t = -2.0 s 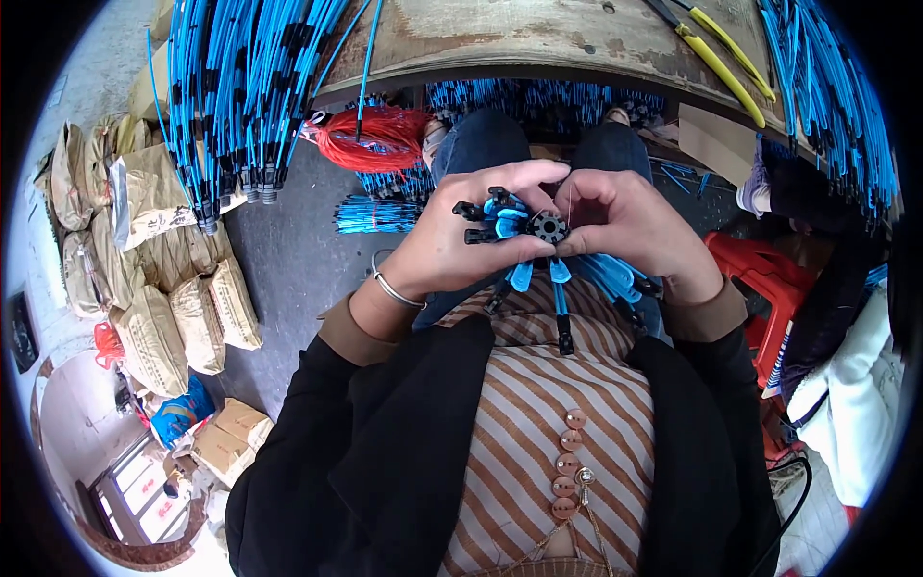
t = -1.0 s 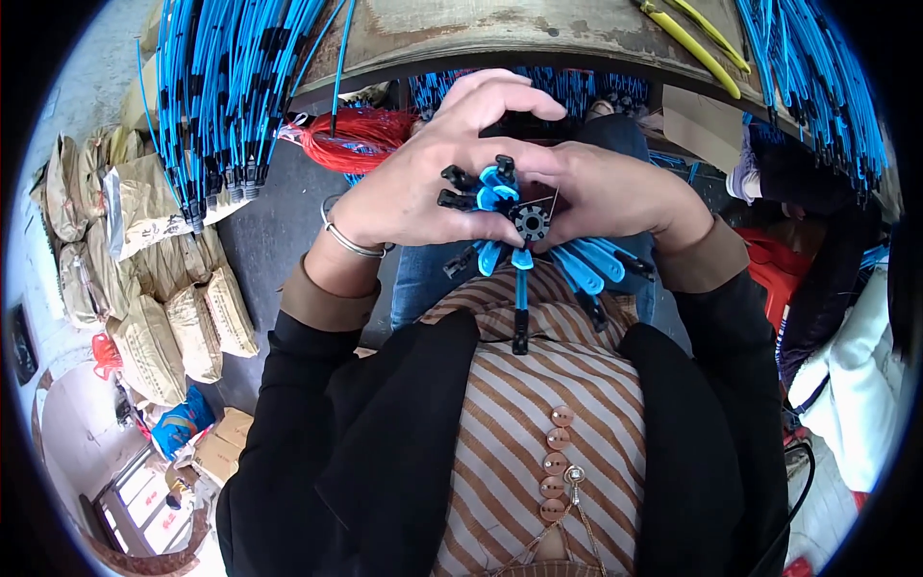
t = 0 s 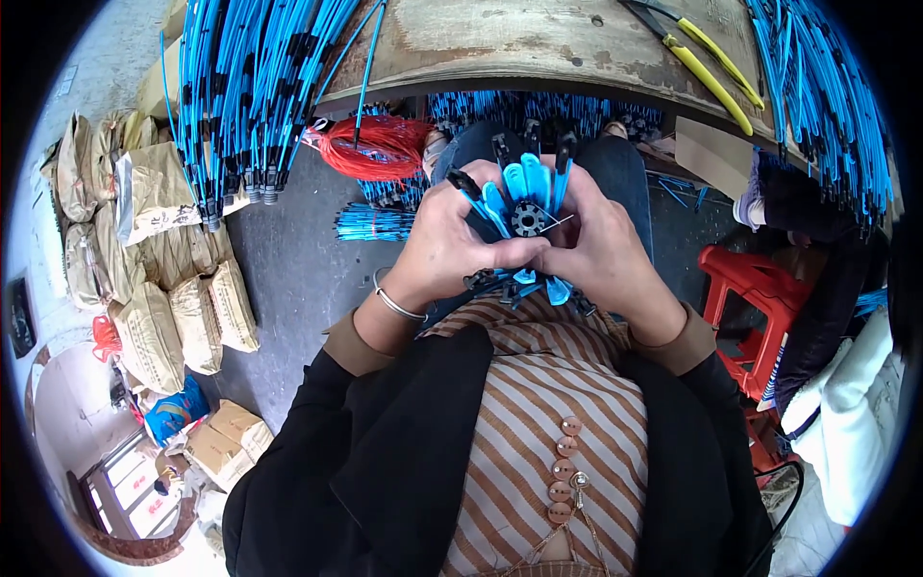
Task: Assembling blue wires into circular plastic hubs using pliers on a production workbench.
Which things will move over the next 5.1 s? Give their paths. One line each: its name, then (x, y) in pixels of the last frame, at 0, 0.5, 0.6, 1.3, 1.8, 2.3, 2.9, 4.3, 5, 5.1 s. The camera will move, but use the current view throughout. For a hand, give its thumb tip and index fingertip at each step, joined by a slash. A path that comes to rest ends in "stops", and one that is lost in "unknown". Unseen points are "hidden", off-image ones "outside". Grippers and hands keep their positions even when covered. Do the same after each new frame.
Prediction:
blue rib assembly with round hub: (528, 219) (521, 221) (520, 224) (526, 215) (528, 211) (571, 201) (570, 205) (500, 223) (510, 216) (510, 215)
yellow-handled pliers: (698, 52) (698, 52) (698, 52) (698, 52) (698, 52) (698, 52) (698, 52) (675, 228) (610, 217) (607, 225)
left hand: (541, 248)/(519, 202) (538, 244)/(520, 208) (537, 249)/(523, 212) (549, 239)/(543, 207) (546, 227)/(543, 180) (565, 237)/(560, 187) (566, 247)/(566, 200) (537, 250)/(524, 216) (546, 253)/(532, 206) (545, 252)/(530, 204)
right hand: (522, 254)/(545, 173) (542, 254)/(545, 207) (540, 251)/(539, 223) (550, 241)/(548, 224) (558, 238)/(552, 219) (578, 215)/(574, 210) (598, 223)/(581, 209) (637, 268)/(643, 178) (621, 229)/(607, 207) (622, 242)/(606, 205)

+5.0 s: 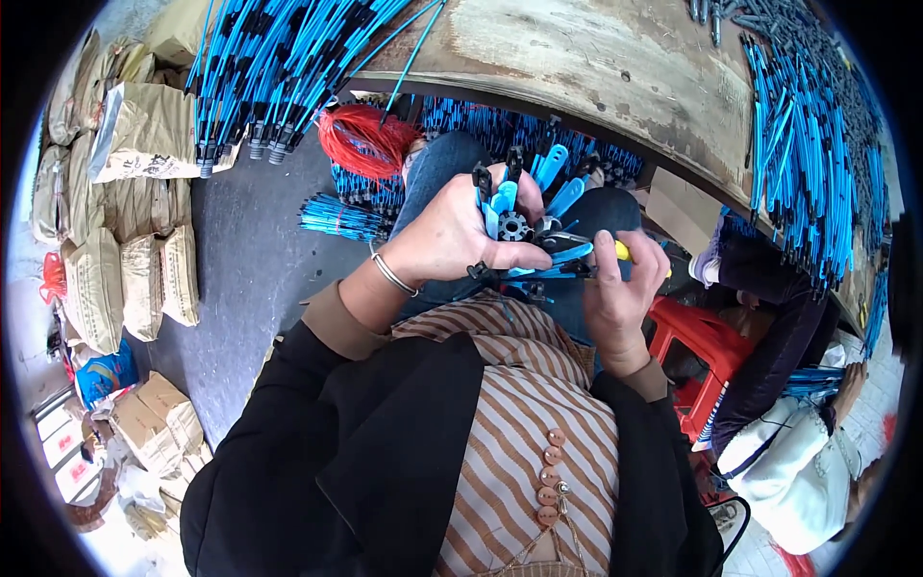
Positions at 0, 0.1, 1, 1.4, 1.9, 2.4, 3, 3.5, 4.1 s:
blue rib assembly with round hub: (512, 226) (511, 226) (513, 256) (502, 235) (504, 235) (510, 238) (504, 229) stops
yellow-handled pliers: (594, 247) (590, 253) (576, 329) (584, 285) (569, 295) (580, 284) (572, 287) (576, 296) (576, 294)
left hand: (538, 267)/(534, 221) (537, 266)/(532, 220) (525, 299)/(545, 256) (521, 281)/(535, 237) (523, 284)/(533, 241) (532, 283)/(533, 244) (534, 270)/(530, 236) (534, 281)/(532, 246) (532, 274)/(531, 237)
right hand: (600, 259)/(597, 236) (599, 271)/(596, 234) (592, 380)/(555, 330) (599, 335)/(596, 269) (588, 349)/(565, 279) (619, 325)/(586, 263) (580, 312)/(568, 281) (600, 335)/(591, 306) (605, 331)/(593, 291)

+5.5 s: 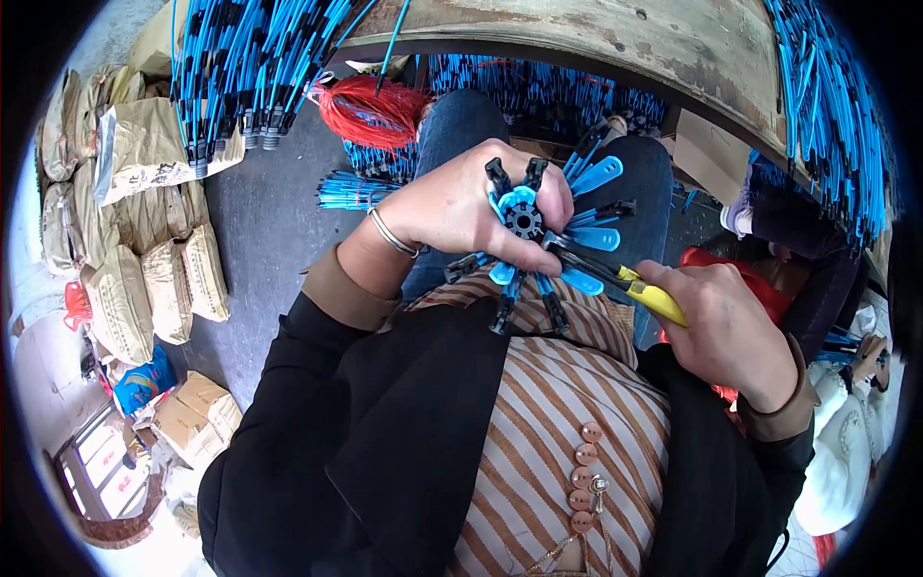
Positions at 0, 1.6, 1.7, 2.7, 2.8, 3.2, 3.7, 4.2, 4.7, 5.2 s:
blue rib assembly with round hub: (524, 221) (524, 194) (523, 191) outside hidden hidden hidden hidden hidden hidden
yellow-handled pliers: (617, 278) (605, 256) (604, 254) (700, 15) (677, 0) (689, 23) stops
bunch of blue ribs with black tips: hidden hidden hidden hidden hidden hidden outside outside (730, 68) (607, 53)
left hand: (541, 276)/(552, 231) (565, 248)/(557, 211) (565, 245)/(556, 209) outside unknown
right hand: (667, 314)/(642, 273) (641, 299)/(626, 267) (639, 297)/(625, 265) (704, 63)/(731, 25) (684, 49)/(713, 16) (754, 25)/(758, 31) (751, 21)/(754, 25) (779, 0)/(772, 24) (746, 40)/(728, 52) (822, 70)/(831, 71)

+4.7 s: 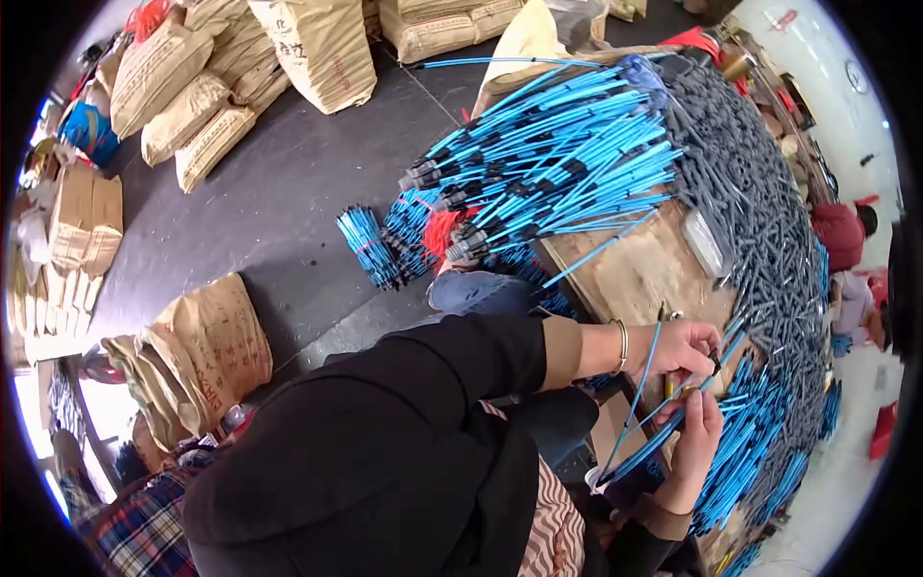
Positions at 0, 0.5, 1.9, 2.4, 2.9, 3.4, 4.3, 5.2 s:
bunch of blue ribs with black tips: (675, 404) (627, 359) (635, 351) (626, 341) (633, 353) (630, 349) hidden (652, 353)
left hand: (706, 368)/(714, 358) (682, 356)/(685, 357) (655, 319)/(662, 321) (648, 307)/(657, 311) (653, 323)/(662, 328) (654, 324)/(663, 330) unknown
right hand: (697, 395)/(682, 394) (747, 416)/(755, 418) (735, 401)/(734, 403) (736, 348)/(743, 347) (757, 439)/(753, 426) (762, 414)/(763, 398) (760, 345)/(743, 343) (655, 391)/(656, 391)

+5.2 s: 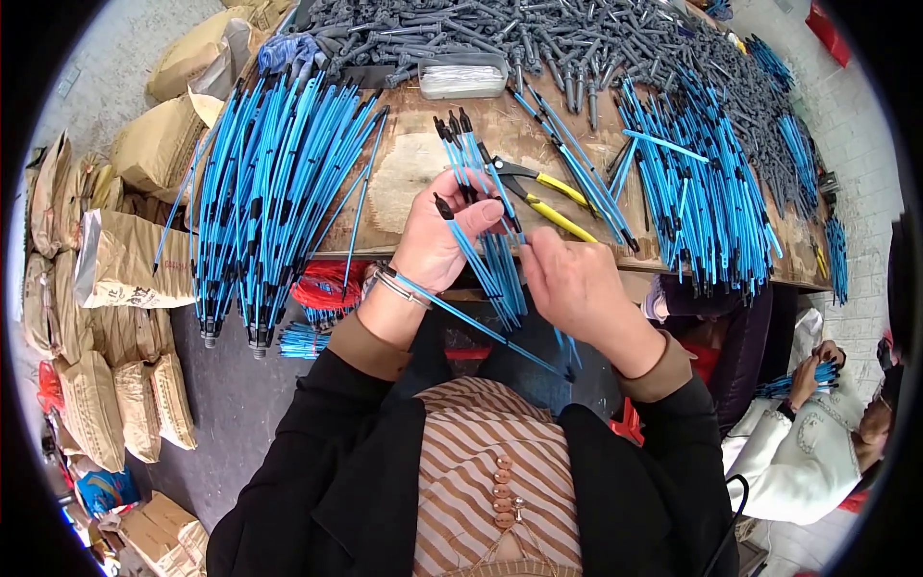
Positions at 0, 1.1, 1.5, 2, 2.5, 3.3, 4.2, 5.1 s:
bunch of blue ribs with black tips: (483, 231) (476, 230) (499, 218) (470, 236) (436, 267) (490, 249) (478, 228) (459, 229)
left hand: (495, 204)/(490, 188) (485, 217)/(487, 195) (491, 209)/(490, 184) (466, 207)/(468, 193) (385, 170)/(394, 153) (455, 224)/(464, 189) (465, 213)/(475, 192) (443, 202)/(460, 184)
right hand: (534, 250)/(537, 249) (669, 211)/(639, 212) (582, 154)/(593, 168) (591, 83)/(592, 87) (477, 235)/(476, 225) (546, 283)/(542, 254) (552, 189)/(553, 187) (696, 29)/(660, 3)

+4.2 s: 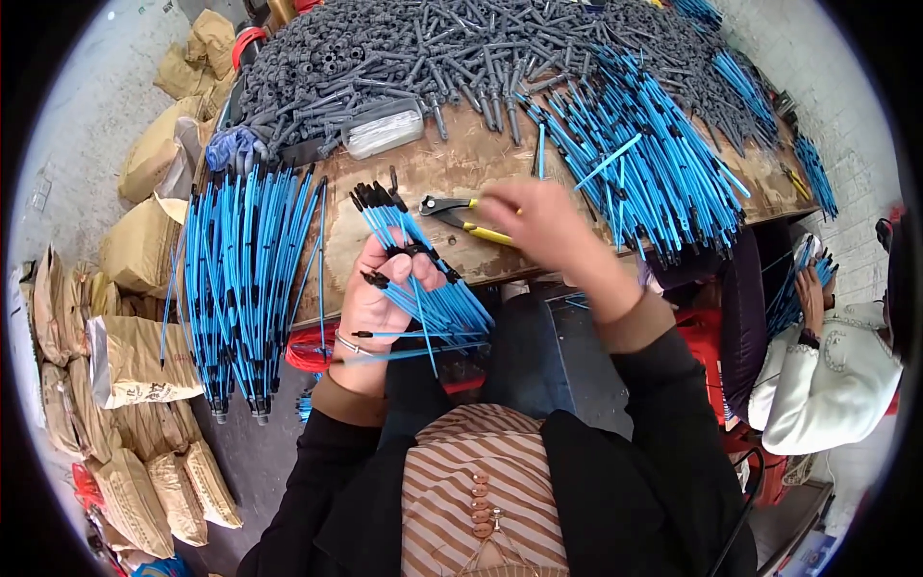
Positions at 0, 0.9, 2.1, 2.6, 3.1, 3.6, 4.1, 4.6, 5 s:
yellow-handled pliers: (469, 218) (469, 218) (469, 218) (469, 218) (478, 207) (510, 204) stops
bunch of blue ribs with black tips: (418, 270) (406, 274) (402, 268) (423, 280) (417, 284) (417, 287) (415, 290) (415, 291) (404, 284)
left hand: (402, 259)/(407, 238) (384, 253)/(396, 233) (389, 251)/(398, 232) (418, 279)/(423, 255) (434, 273)/(430, 250) (436, 299)/(437, 278) (422, 284)/(429, 271) (424, 285)/(428, 269) (420, 296)/(421, 271)
right hand: (487, 211)/(490, 208) (545, 11)/(505, 2) (547, 34)/(512, 19) (464, 288)/(446, 273) (493, 221)/(489, 199) (484, 169)/(481, 151) (400, 113)/(402, 113) (380, 107)/(383, 115) (398, 399)/(401, 400)

